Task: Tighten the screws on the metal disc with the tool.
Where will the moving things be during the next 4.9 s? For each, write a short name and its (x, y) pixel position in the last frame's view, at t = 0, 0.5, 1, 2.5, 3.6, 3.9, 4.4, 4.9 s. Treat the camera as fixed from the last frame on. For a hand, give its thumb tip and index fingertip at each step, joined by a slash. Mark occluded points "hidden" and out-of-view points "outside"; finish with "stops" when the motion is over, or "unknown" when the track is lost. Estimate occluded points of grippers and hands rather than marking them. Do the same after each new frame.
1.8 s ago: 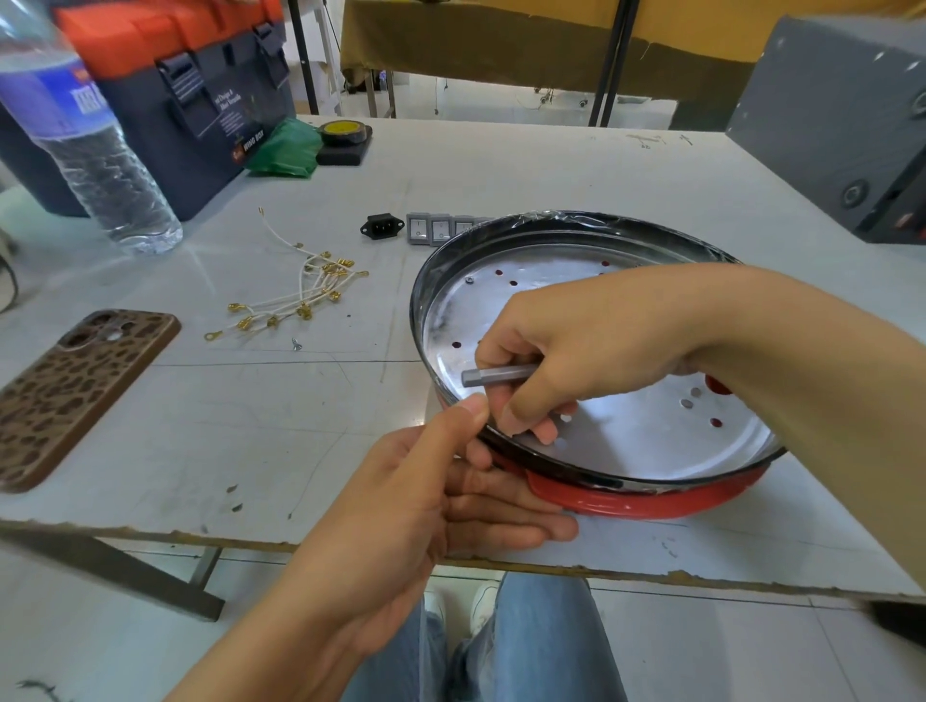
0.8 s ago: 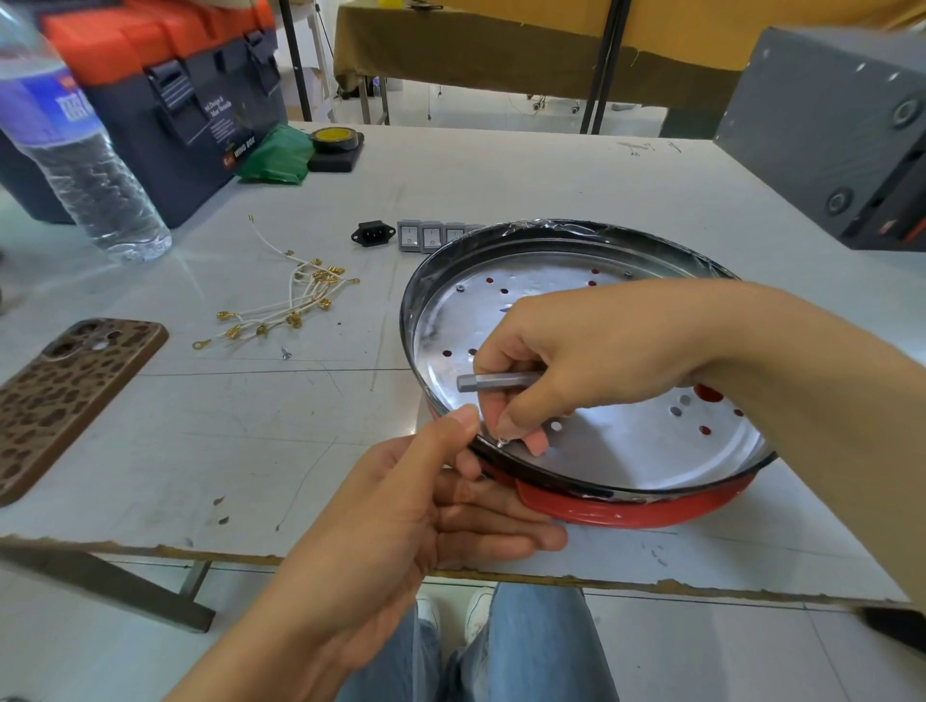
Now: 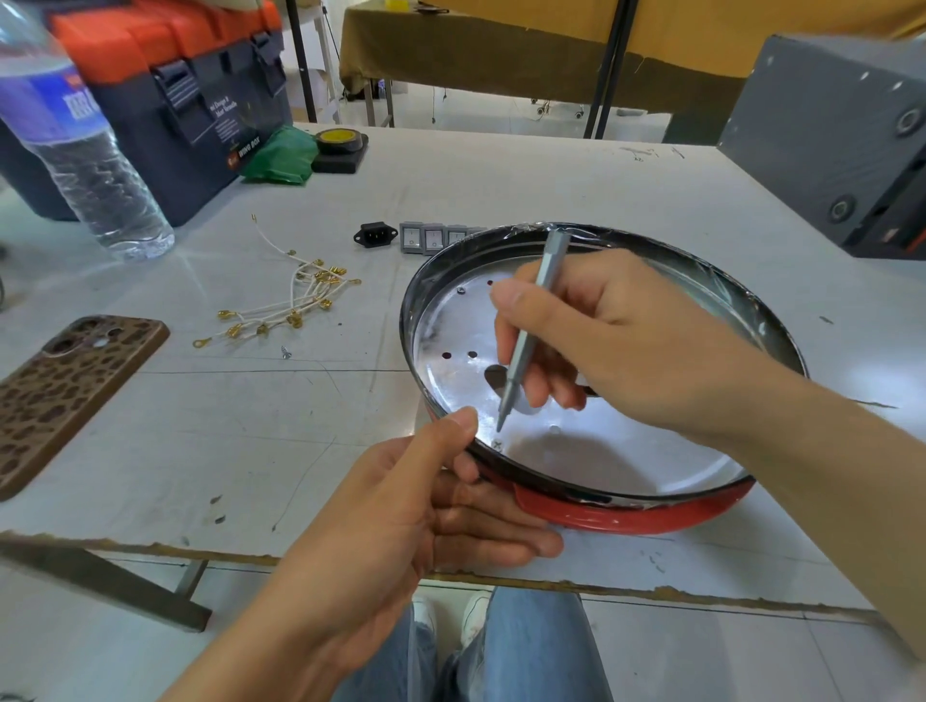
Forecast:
slim gray screwdriver: (530, 327) (520, 351) (525, 353) (517, 365) stops
left hand: (480, 430)/(480, 494) (482, 431)/(482, 497) (482, 429)/(482, 494) (485, 429)/(479, 493) (493, 349)/(509, 383) (487, 345)/(510, 388) (489, 346)/(506, 383) (489, 341)/(512, 394)
right hand: (483, 281)/(509, 363) (475, 312)/(496, 379) (473, 331)/(499, 388) (436, 369)/(533, 359) (458, 371)/(500, 363) (460, 392)/(485, 384) (473, 387)/(502, 380) (476, 398)/(475, 383)

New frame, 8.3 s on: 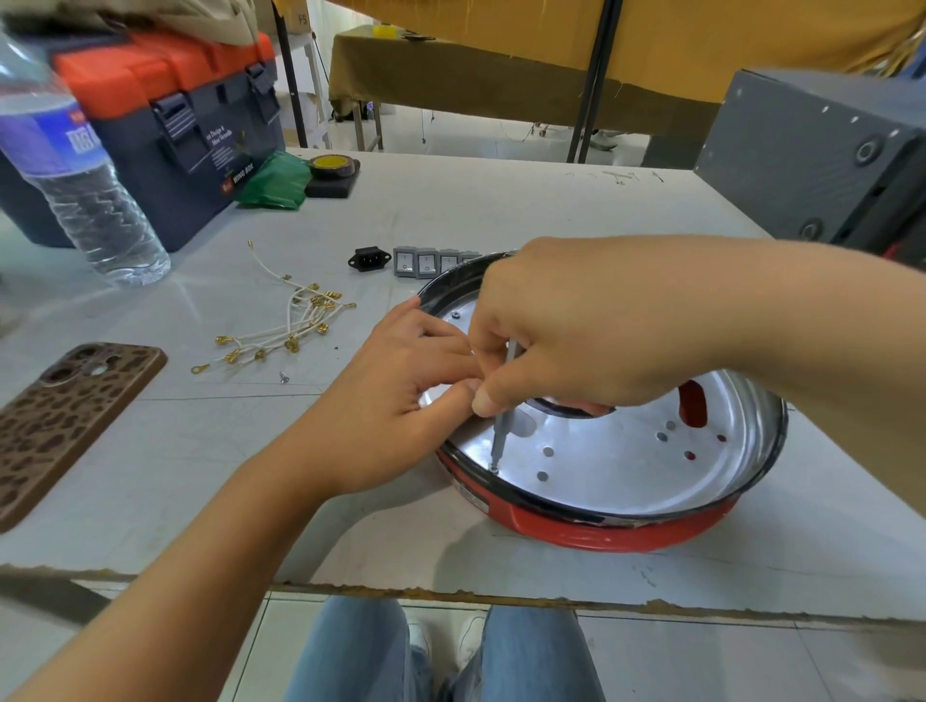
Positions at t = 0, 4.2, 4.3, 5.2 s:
slim gray screwdriver: (508, 394) hidden (508, 405) (559, 294)
small silver screw: (493, 469) hidden (491, 472) (398, 355)
left hand: (486, 373)/(510, 404) (486, 368)/(506, 428) (483, 368)/(507, 427) (451, 389)/(502, 400)

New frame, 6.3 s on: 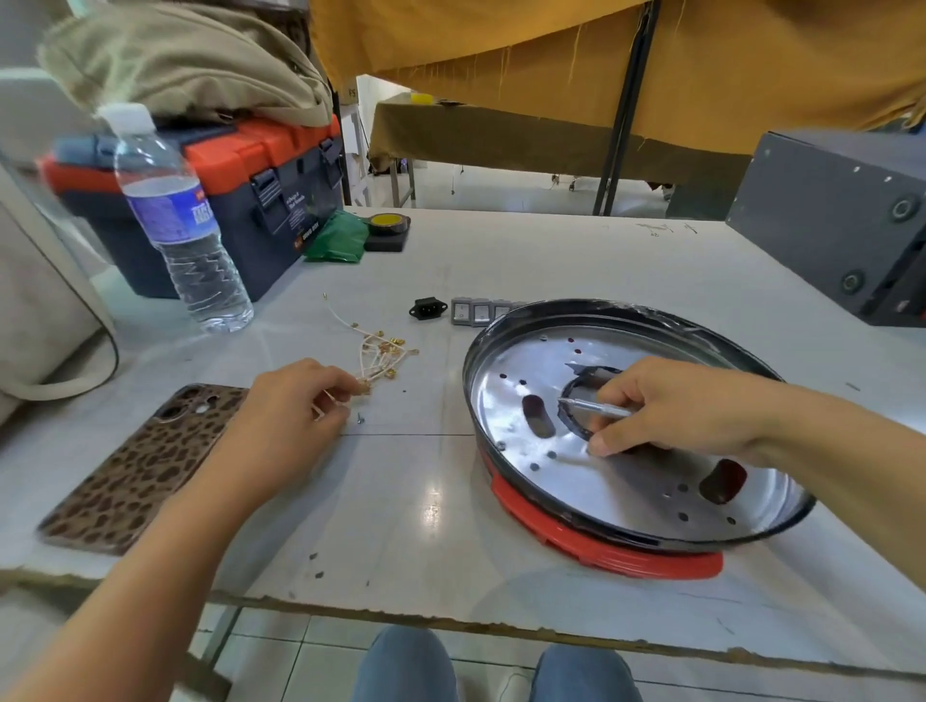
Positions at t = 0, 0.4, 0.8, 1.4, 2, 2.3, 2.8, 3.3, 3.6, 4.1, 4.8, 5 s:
round perforated metal disc with black rim and red base: (629, 424) (599, 411) (604, 412) stops
slim gray screwdriver: (619, 411) (580, 399) (614, 410) (608, 405) (626, 405) (628, 406) (627, 406) (626, 405) (626, 405) (609, 372) (704, 334) (693, 374)
small silver screw: (360, 418) hidden hidden hidden (622, 492) (630, 504) (630, 510) (634, 509) (635, 518) (634, 515) (627, 513) (626, 513)
left hand: (344, 401)/(367, 388) (361, 410)/(370, 410) (409, 385)/(424, 382) (581, 411)/(575, 416) (617, 485)/(641, 494) (627, 504)/(647, 507) (627, 502)/(645, 514) (629, 504)/(647, 518) (633, 516)/(645, 524) (637, 519)/(638, 523) (622, 524)/(644, 518) (623, 526)/(640, 519)
right hand: (580, 448)/(614, 452) (544, 425)/(566, 434) (578, 444)/(598, 444) (567, 430)/(588, 440) (578, 427)/(616, 438) (581, 429)/(614, 436) (581, 426)/(612, 436) (582, 427)/(608, 436) (580, 428)/(605, 435) (589, 374)/(585, 375) (669, 344)/(654, 360) (654, 399)/(655, 409)

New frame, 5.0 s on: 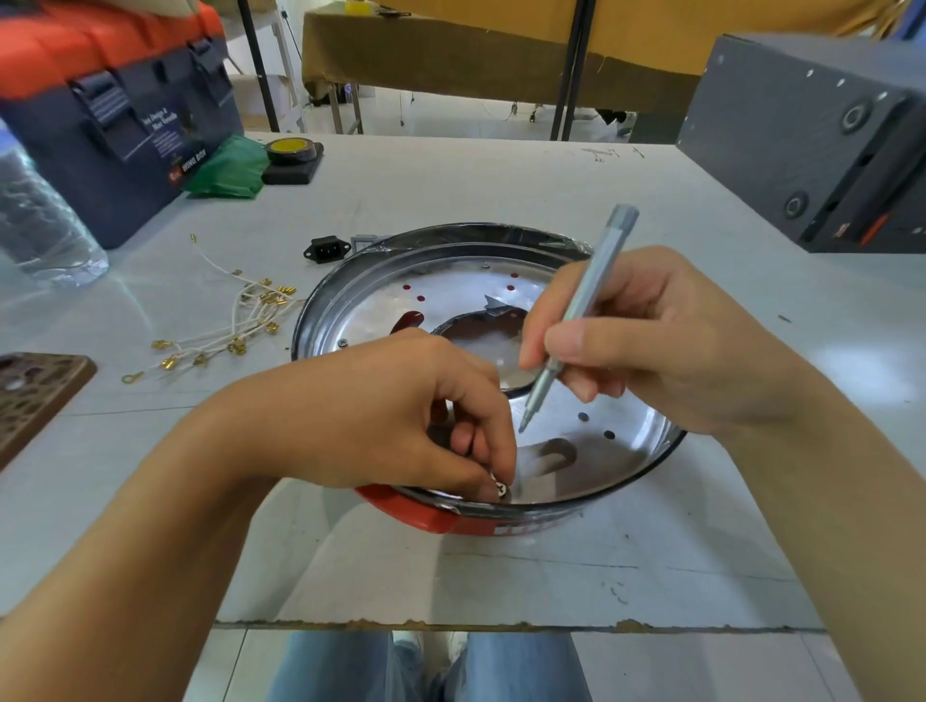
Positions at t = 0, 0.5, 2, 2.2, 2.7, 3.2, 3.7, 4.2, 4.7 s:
slim gray screwdriver: (577, 314) (538, 388) (536, 397) (533, 394) (531, 393) (518, 403) (527, 390) (525, 397) (526, 398)
small silver screw: (501, 489) (502, 493) (498, 494) (498, 495) (488, 495) (484, 495) (488, 498) (489, 498) (489, 506)
left hand: (502, 503)/(520, 493) (504, 499)/(504, 491) (518, 476)/(507, 474) (519, 469)/(513, 475) (527, 458)/(522, 452) (535, 459)/(514, 460) (525, 448)/(542, 453) (543, 441)/(528, 427) (547, 462)/(539, 445)
right hand: (533, 348)/(531, 361) (508, 431)/(515, 434) (513, 423)/(510, 433) (508, 406)/(506, 417) (484, 414)/(522, 417) (449, 400)/(523, 424) (497, 419)/(510, 422) (492, 391)/(515, 408) (497, 428)/(502, 429)

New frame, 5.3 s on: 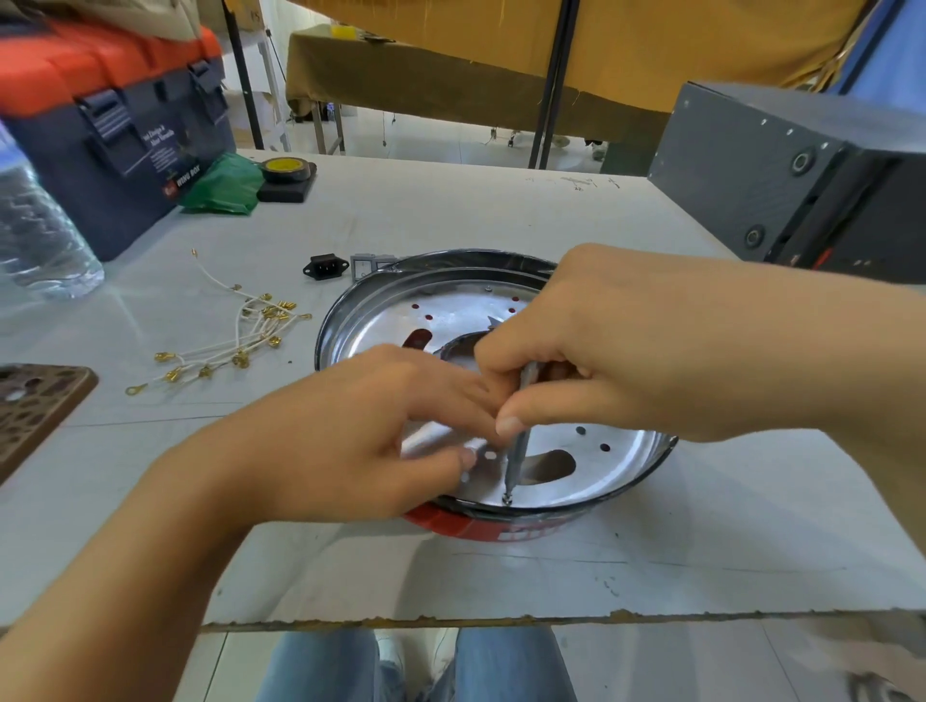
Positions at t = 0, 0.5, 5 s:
slim gray screwdriver: (522, 415) (525, 423) (518, 470)
left hand: (474, 444)/(510, 465) (468, 456)/(514, 471) (477, 449)/(467, 484)
right hand: (474, 429)/(524, 422) (490, 434)/(522, 437) (474, 427)/(492, 422)

